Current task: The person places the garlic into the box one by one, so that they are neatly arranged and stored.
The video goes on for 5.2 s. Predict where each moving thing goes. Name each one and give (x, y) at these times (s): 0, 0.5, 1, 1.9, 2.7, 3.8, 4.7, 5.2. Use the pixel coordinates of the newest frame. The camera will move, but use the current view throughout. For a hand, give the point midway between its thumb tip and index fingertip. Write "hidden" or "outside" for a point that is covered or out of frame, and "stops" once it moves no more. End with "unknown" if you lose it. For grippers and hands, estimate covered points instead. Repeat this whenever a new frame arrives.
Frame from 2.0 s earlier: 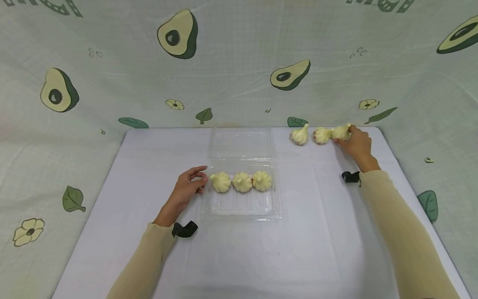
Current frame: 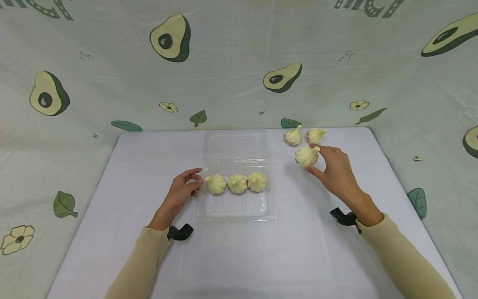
white garlic bulb: (306, 156) (279, 167) (251, 182) (223, 201) (216, 207) stops
right hand: (313, 160) (283, 170) (254, 185) (223, 204) (219, 210) (217, 206) (258, 178) (300, 152)

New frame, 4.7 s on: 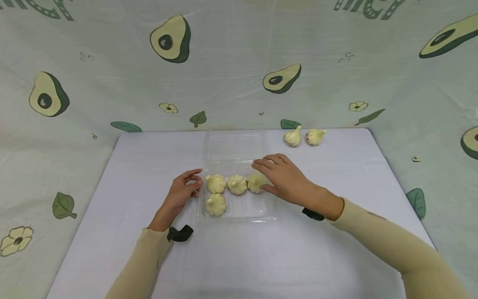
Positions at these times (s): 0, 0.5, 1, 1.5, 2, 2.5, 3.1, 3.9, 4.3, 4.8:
white garlic bulb: (314, 137) (314, 137) (314, 137) (314, 137) (314, 137) (313, 136) (313, 136) (319, 140) (315, 146) (295, 156)
right hand: (258, 178) (299, 153) (322, 144) (325, 142) (323, 138) (319, 135) (317, 136) (323, 140) (320, 146) (300, 158)

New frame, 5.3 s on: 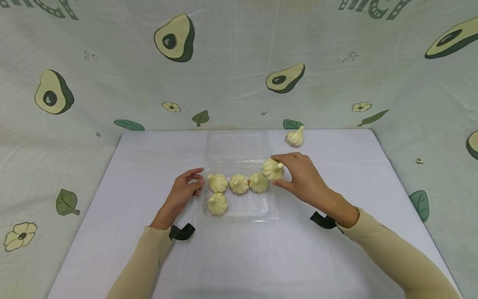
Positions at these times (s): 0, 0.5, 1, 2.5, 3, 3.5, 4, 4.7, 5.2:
white garlic bulb: (273, 169) (252, 184) (242, 198) (236, 205) stops
right hand: (275, 172) (253, 187) (242, 202) (239, 208) (242, 207) (267, 177) (302, 153) (309, 141) (303, 137)

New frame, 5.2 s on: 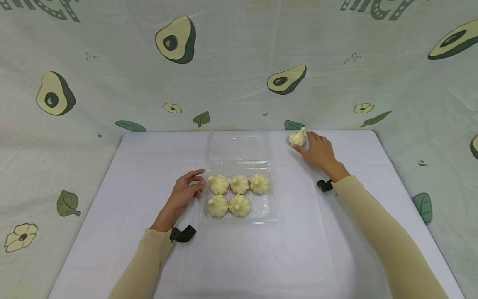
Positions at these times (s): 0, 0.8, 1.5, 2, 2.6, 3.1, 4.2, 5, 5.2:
white garlic bulb: (297, 139) (294, 140) (296, 147) (288, 162) (269, 188) (263, 198) (260, 202) stops
right hand: (304, 138) (300, 139) (302, 147) (293, 163) (273, 193) (266, 203) (261, 206) stops

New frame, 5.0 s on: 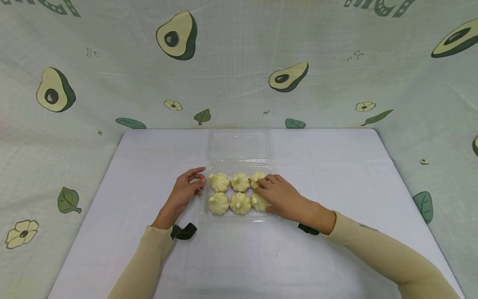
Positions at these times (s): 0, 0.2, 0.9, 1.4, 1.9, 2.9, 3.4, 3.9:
right hand: (263, 204) (263, 204) (263, 203) (271, 202) (283, 193) (319, 171) (319, 169) (310, 162)

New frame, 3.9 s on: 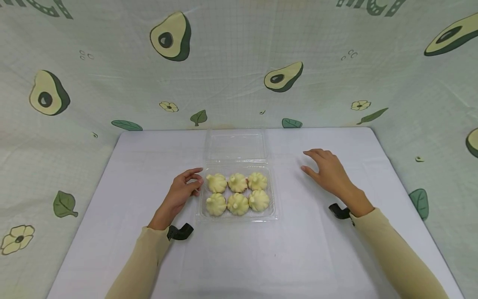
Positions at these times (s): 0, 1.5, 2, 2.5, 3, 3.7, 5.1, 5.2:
right hand: (307, 161) (271, 159) stops

